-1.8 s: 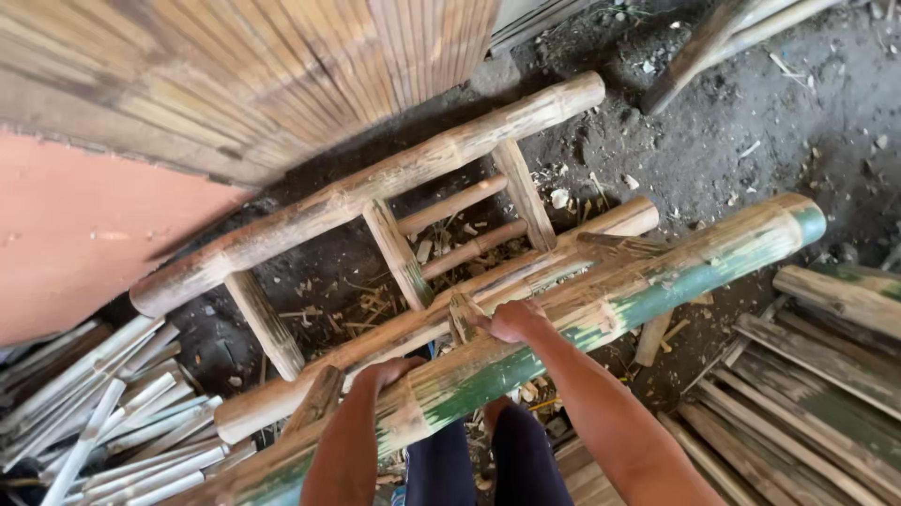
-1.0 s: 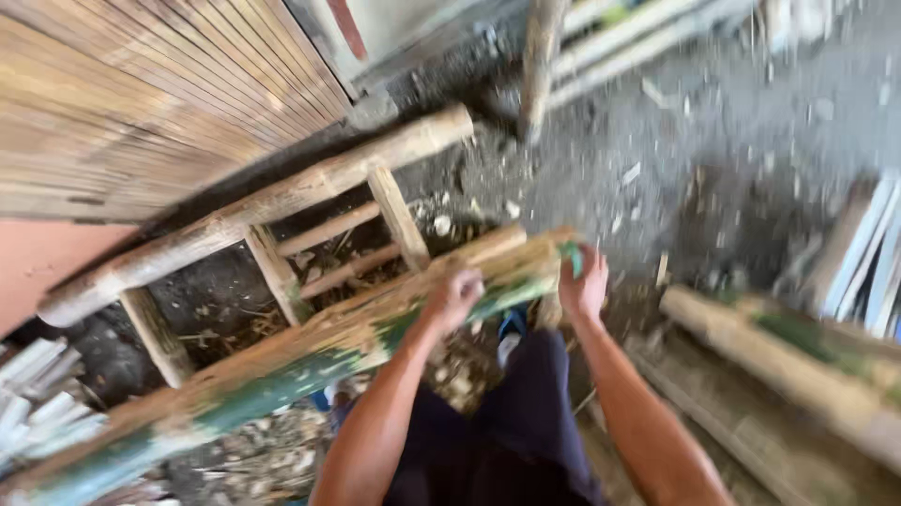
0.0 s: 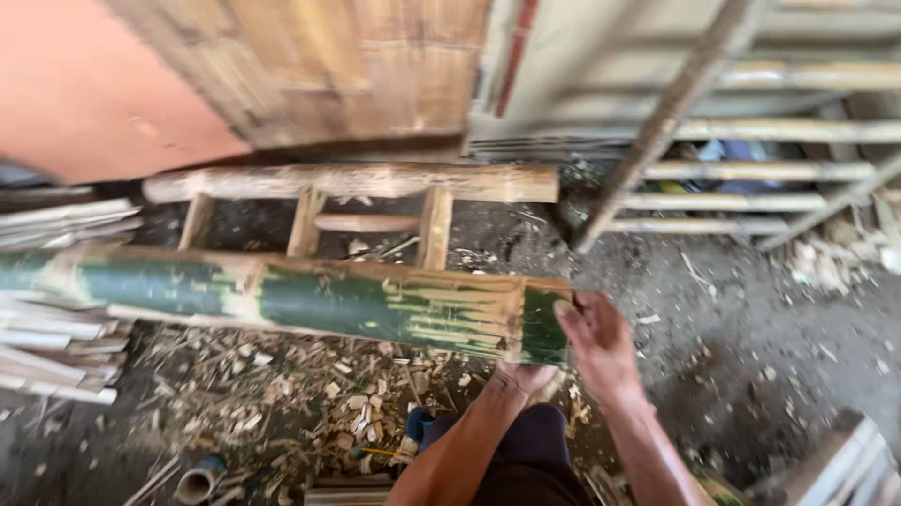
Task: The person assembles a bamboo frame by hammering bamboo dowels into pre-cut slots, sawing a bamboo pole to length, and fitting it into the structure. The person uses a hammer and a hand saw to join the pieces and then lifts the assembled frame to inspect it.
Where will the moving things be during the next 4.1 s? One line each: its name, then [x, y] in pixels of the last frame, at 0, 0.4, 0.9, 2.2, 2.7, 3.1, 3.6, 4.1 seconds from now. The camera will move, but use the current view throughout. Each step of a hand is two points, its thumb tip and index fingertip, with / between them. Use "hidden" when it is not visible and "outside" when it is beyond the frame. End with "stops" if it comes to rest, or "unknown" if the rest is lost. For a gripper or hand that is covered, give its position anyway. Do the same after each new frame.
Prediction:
bamboo frame with rungs: [310, 274] [181, 310] outside outside outside outside outside outside
left hand: [531, 302]/[553, 300] [243, 303]/[321, 253] outside outside outside unknown
right hand: [565, 314]/[565, 306] [570, 304]/[531, 302] [310, 498]/[239, 431] outside outside outside outside outside

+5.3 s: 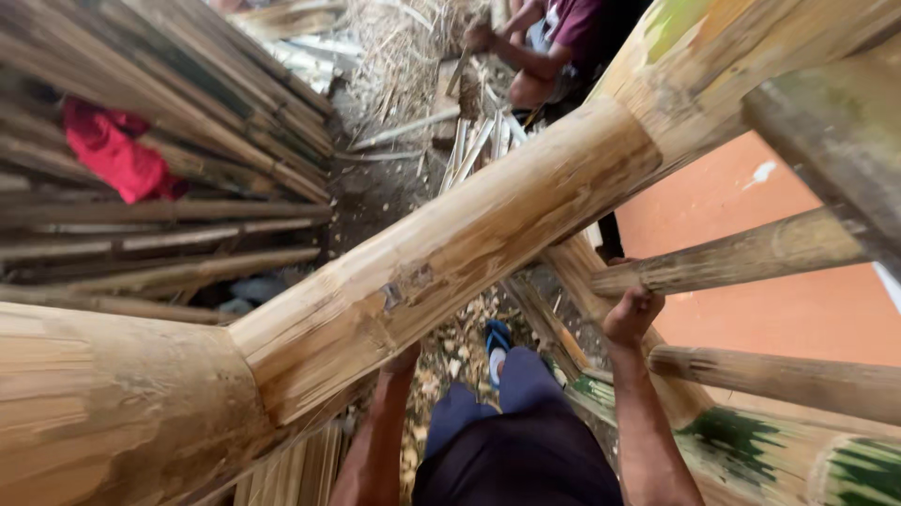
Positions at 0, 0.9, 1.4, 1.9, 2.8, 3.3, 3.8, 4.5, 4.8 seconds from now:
bamboo frame with rungs: [556, 232] outside outside outside outside outside outside outside [545, 463]
left hand: [411, 320]/[409, 305] outside outside outside outside outside outside outside [548, 445]/[578, 449]
right hand: [640, 285]/[627, 267] outside outside outside outside outside outside outside outside

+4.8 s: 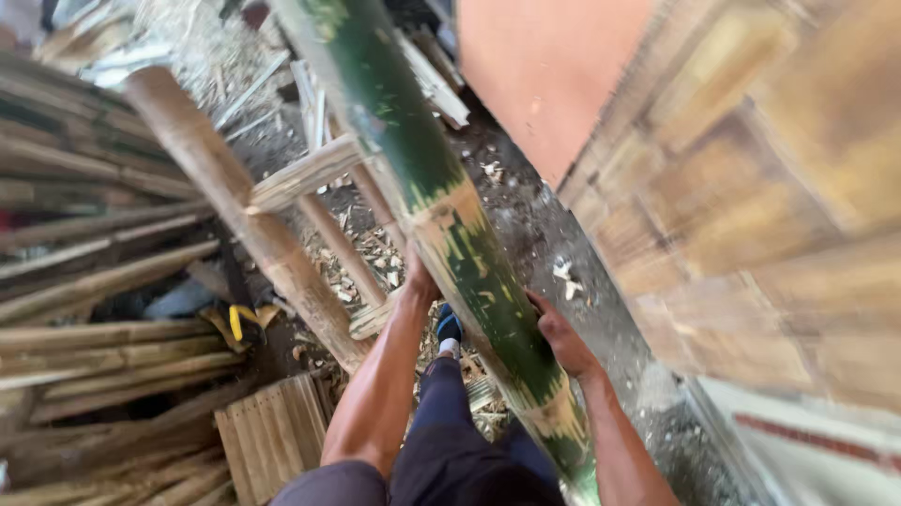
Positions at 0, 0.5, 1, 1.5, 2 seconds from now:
bamboo frame with rungs: [415, 232] [386, 184] [389, 184] [399, 209] [419, 258]
left hand: [415, 221]/[448, 217] [387, 172]/[419, 171] [377, 171]/[407, 168] [395, 220]/[420, 224] [427, 288]/[457, 279]
right hand: [544, 318]/[528, 292] [474, 221]/[469, 228] [460, 220]/[463, 238] [466, 231]/[467, 252] [489, 270]/[492, 296]

